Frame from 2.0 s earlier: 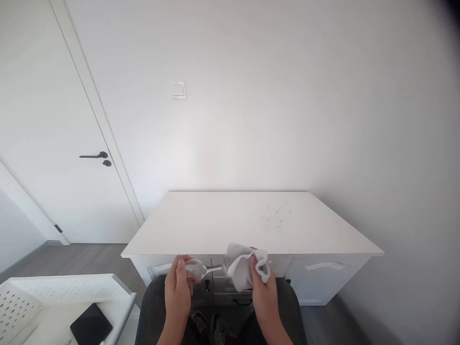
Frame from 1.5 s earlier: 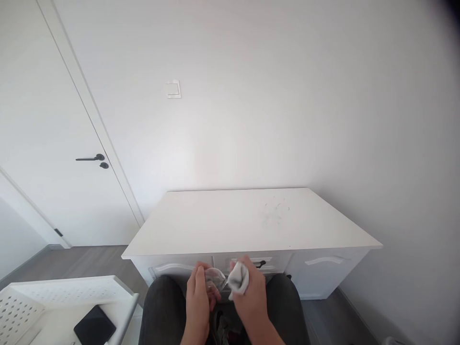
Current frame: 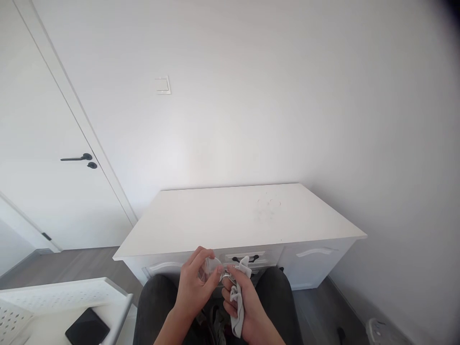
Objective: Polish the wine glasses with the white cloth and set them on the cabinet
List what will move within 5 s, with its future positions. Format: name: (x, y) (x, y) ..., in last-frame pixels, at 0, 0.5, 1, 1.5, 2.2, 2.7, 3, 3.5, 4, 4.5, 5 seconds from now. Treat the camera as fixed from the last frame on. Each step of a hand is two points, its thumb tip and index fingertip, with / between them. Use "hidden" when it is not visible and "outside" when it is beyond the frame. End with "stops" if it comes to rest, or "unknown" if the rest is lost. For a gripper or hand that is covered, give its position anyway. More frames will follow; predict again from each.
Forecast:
white cloth: (238, 299) (222, 294) (240, 271) (230, 295) (221, 301) (250, 271) (230, 300) (217, 327) (219, 327) (222, 296) (231, 281)
clear wine glass: (213, 269) (198, 267) (221, 280) (221, 294) (213, 304) (217, 286) (214, 287) (212, 292) (211, 291) (194, 296) (192, 286)
left hand: (220, 267)/(217, 263) (208, 268)/(200, 252) (225, 296)/(221, 269) (214, 306)/(229, 285) (219, 306)/(225, 290) (226, 295)/(222, 270) (222, 286)/(217, 265) (227, 296)/(222, 275) (222, 294)/(221, 279) (201, 288)/(197, 273) (190, 283)/(187, 271)
right hand: (229, 265)/(232, 277) (226, 264)/(214, 278) (243, 265)/(241, 251) (227, 303)/(222, 268) (225, 304)/(215, 284) (253, 282)/(254, 270) (236, 286)/(221, 274) (220, 317)/(210, 297) (221, 317)/(211, 313) (235, 268)/(224, 272) (243, 270)/(237, 276)

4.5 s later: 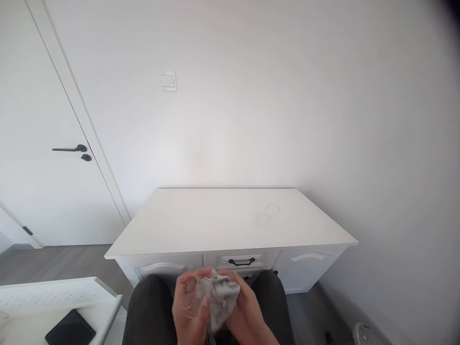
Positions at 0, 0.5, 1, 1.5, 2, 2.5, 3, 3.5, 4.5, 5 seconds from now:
white cloth: (222, 297) (231, 282) (225, 281) (235, 282) (244, 271) (263, 248) (274, 234) (274, 235) (298, 243) (288, 224)
clear wine glass: (195, 297) (193, 287) (194, 289) (211, 282) (214, 269) (243, 265) (277, 221) (277, 219) stops
left hand: (203, 289)/(198, 274) (191, 283)/(187, 271) (197, 297)/(187, 274) (218, 284)/(209, 264) (224, 266)/(215, 254) (253, 281)/(241, 244) (196, 278)/(195, 279) (190, 284)/(190, 285) (172, 301)/(174, 309) (170, 310)/(172, 319)
right hand: (235, 269)/(224, 273) (244, 271)/(237, 278) (239, 280)/(236, 261) (238, 270)/(232, 273) (245, 267)/(241, 256) unknown

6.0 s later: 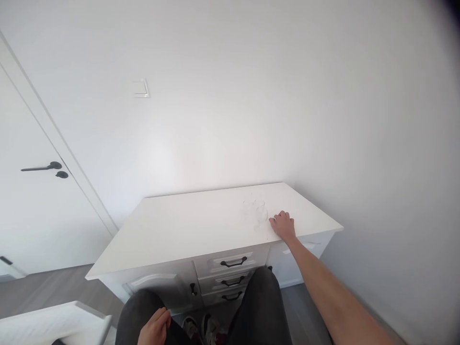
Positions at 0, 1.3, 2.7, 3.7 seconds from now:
clear wine glass: (261, 217) (257, 212) (170, 220) (169, 216)
clear wine glass: (259, 206) (252, 197) (169, 208) (169, 204)
clear wine glass: (247, 215) (242, 208) (152, 222) (149, 221)
clear wine glass: (246, 206) (240, 199) (152, 216) (149, 209)
left hand: (167, 322)/(170, 331) (242, 224)/(243, 217) (159, 236)/(160, 227) (159, 236)/(155, 232)
right hand: (271, 220)/(274, 217) (252, 228)/(245, 218) (169, 234)/(167, 225) (202, 229)/(204, 224)

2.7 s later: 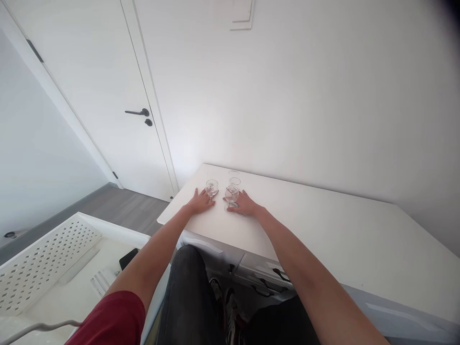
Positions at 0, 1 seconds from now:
right hand: (226, 210)/(224, 199) (266, 222)/(268, 217)

